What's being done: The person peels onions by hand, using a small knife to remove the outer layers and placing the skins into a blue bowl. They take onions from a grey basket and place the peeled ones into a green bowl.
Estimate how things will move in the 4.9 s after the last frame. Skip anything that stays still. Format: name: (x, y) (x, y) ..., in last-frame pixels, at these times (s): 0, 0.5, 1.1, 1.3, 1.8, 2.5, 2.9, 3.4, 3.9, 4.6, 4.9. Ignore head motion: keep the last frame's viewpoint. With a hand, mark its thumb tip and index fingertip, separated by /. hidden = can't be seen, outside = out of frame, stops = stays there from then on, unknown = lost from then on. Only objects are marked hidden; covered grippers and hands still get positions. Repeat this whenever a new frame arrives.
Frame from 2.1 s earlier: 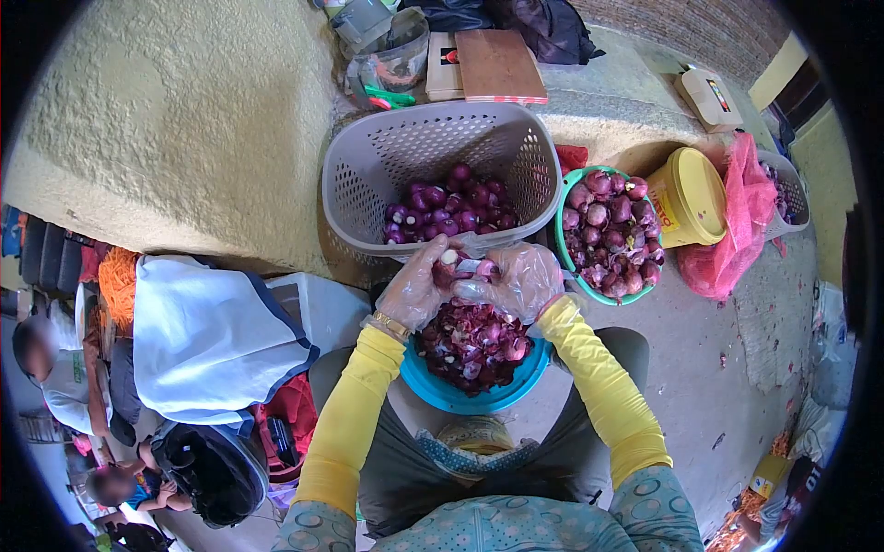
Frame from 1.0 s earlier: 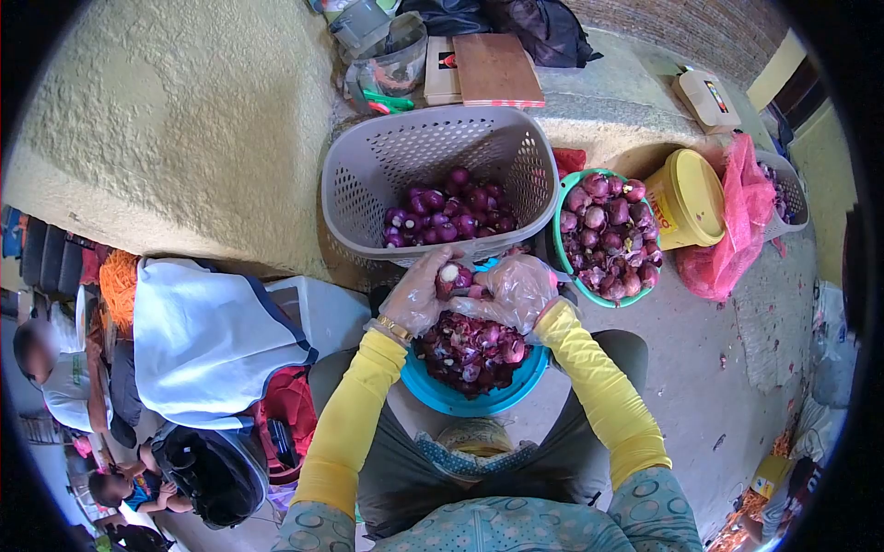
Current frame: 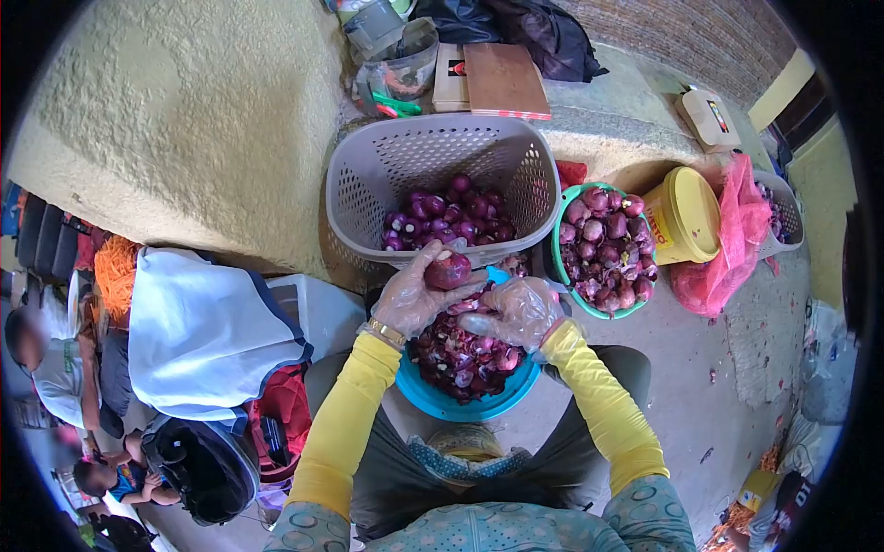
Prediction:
red onion: (447, 272) (448, 262) (448, 253) (447, 255) (449, 258) (450, 258) (445, 256) (448, 259) stops
small knife with pink and blue handle: (485, 299) (484, 301) (477, 247) (475, 249) (479, 253) (477, 275) (475, 275) (485, 254) (484, 254) (483, 259) (482, 264)
left hand: (433, 240)/(456, 245) (433, 235)/(451, 236) (428, 217)/(464, 228) (430, 220)/(465, 231) (429, 221)/(468, 238) (429, 221)/(464, 235) (421, 220)/(455, 229) (428, 221)/(466, 240) (433, 222)/(474, 246) stops
right hand: (466, 330)/(491, 312) (461, 332)/(487, 310) (451, 276)/(487, 253) (450, 278)/(473, 249) (454, 274)/(479, 256) (451, 292)/(480, 275) (453, 309)/(479, 289) (459, 284)/(494, 259) (459, 284)/(479, 255) (460, 280)/(497, 276) (461, 284)/(497, 276)

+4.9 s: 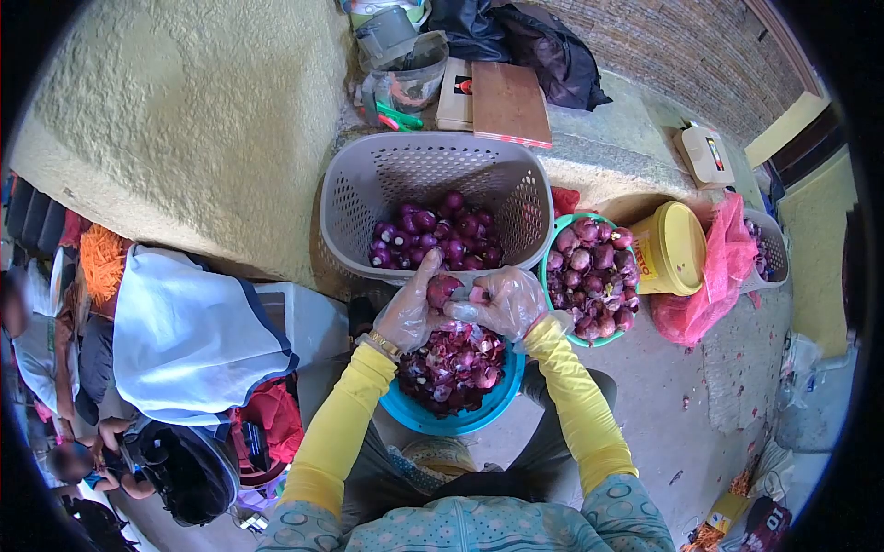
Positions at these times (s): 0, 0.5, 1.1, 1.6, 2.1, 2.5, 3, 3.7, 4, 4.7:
small knife with pink and blue handle: (474, 294) (465, 315) (475, 284) (473, 286) (470, 286) (468, 286) (460, 298) (477, 282) (472, 283) (468, 286)
left hand: (428, 251)/(461, 275) (423, 249)/(453, 264) (434, 256)/(465, 266) (429, 252)/(465, 268) (427, 253)/(464, 272) (424, 254)/(461, 269) (416, 256)/(454, 269) (431, 256)/(460, 268) (427, 252)/(463, 265) (416, 250)/(453, 259)
right hand: (452, 312)/(487, 305) (445, 340)/(478, 319) (448, 313)/(485, 289) (446, 319)/(480, 288) (443, 319)/(476, 291) (444, 315)/(471, 288) (443, 319)/(472, 300) (449, 306)/(484, 290) (445, 306)/(480, 288) (446, 300)/(474, 297)

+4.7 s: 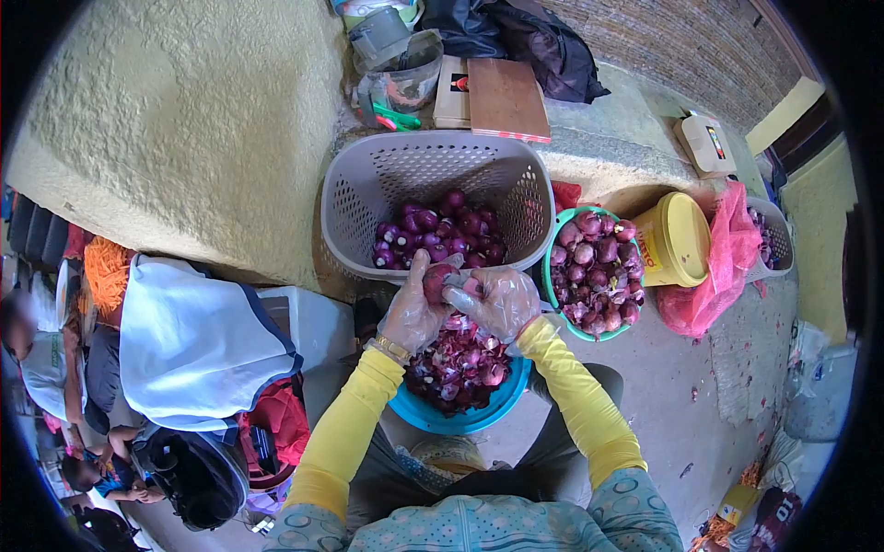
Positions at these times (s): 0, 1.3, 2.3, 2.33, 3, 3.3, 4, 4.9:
red onion: (441, 283) (438, 283) (422, 276) (422, 276) (434, 283) (437, 285) (438, 281) (420, 276)
small knife with pink and blue handle: (470, 284) (464, 286) (455, 332) (455, 331) (474, 281) (471, 283) (469, 288) (453, 341)
left hand: (417, 250)/(454, 258) (414, 253)/(439, 252) (408, 249)/(425, 244) (408, 249)/(425, 244) (424, 256)/(445, 251) (427, 258)/(448, 252) (425, 254)/(444, 250) (402, 246)/(425, 244)
right hand: (449, 299)/(477, 295) (443, 301)/(462, 281) (437, 355)/(463, 338) (437, 354)/(463, 337) (447, 310)/(479, 292) (446, 309)/(464, 289) (447, 294)/(469, 301) (443, 373)/(465, 345)

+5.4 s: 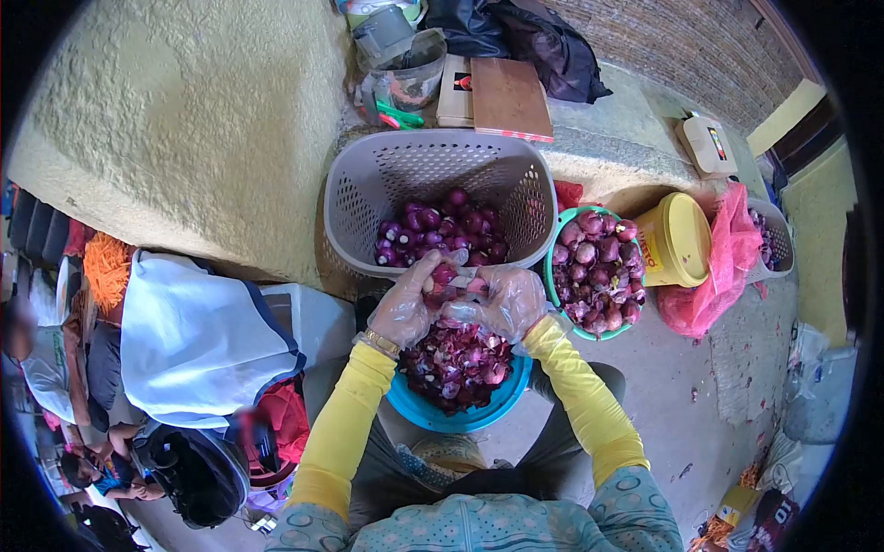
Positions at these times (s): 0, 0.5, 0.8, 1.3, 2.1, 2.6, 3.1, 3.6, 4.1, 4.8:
left hand: (432, 253)/(453, 259) (430, 254)/(451, 262) (431, 258)/(452, 262) (426, 254)/(448, 256) (424, 252)/(447, 255) (427, 254)/(448, 260) (413, 252)/(435, 248) (410, 253)/(438, 252) stops

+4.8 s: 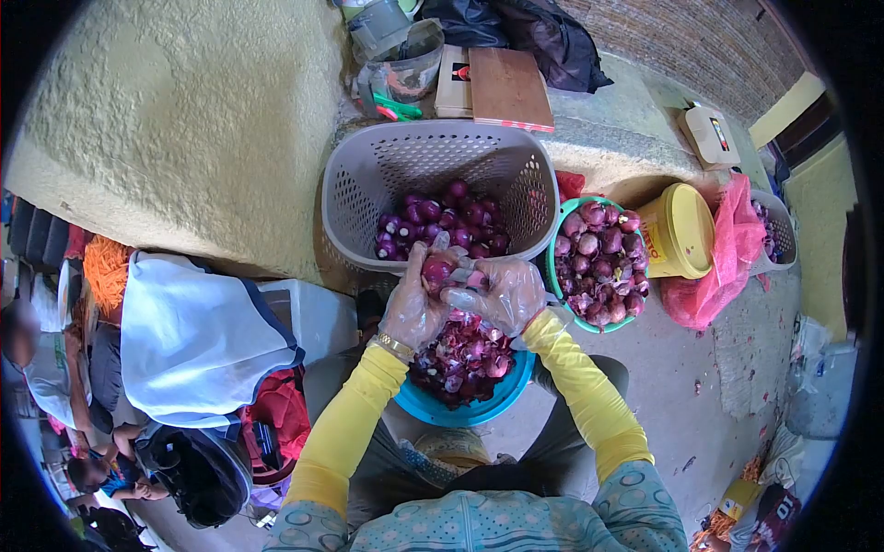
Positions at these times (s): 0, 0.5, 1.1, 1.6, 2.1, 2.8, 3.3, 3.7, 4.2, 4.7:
small knife with pink and blue handle: (475, 279) (475, 277) (481, 272) (484, 271) (482, 280) (460, 329) (457, 333) (469, 276) stops
left hand: (412, 245)/(441, 245) (411, 243)/(440, 240) (421, 243)/(452, 247) (436, 250)/(456, 243) (440, 252)/(463, 249) (414, 240)/(434, 236) (407, 237)/(426, 236) (415, 242)/(436, 240) (422, 244)/(444, 244) (423, 247)/(443, 251)
right hand: (447, 299)/(476, 287) (448, 295)/(474, 284) (456, 299)/(488, 277) (457, 303)/(492, 277) (461, 299)/(489, 288) (443, 353)/(469, 339) (447, 364)/(467, 337) (445, 300)/(466, 283) (446, 296)/(467, 280) (450, 289)/(470, 293)

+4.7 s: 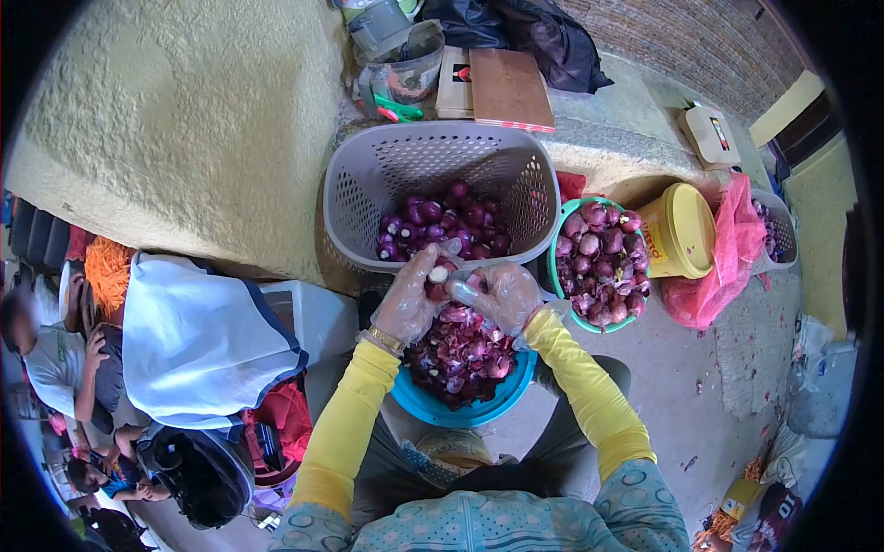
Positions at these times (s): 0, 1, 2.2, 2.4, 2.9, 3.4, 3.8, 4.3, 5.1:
small knife with pink and blue handle: (472, 282) (474, 278) (464, 316) (470, 294) (475, 280) (468, 295) (467, 301) (477, 280) (469, 300)
left hand: (425, 248)/(445, 252) (422, 242)/(448, 244) (414, 238)/(440, 237) (417, 240)/(444, 241) (433, 245)/(463, 253) (435, 250)/(456, 260) (420, 239)/(444, 242) (435, 245)/(462, 256) (434, 245)/(458, 270)
right hand: (452, 290)/(471, 294) (452, 301)/(480, 283) (451, 346)/(476, 315) (448, 324)/(479, 298) (450, 310)/(467, 276) (446, 316)/(476, 302) (448, 323)/(476, 305) (453, 313)/(483, 286) (450, 319)/(476, 303)

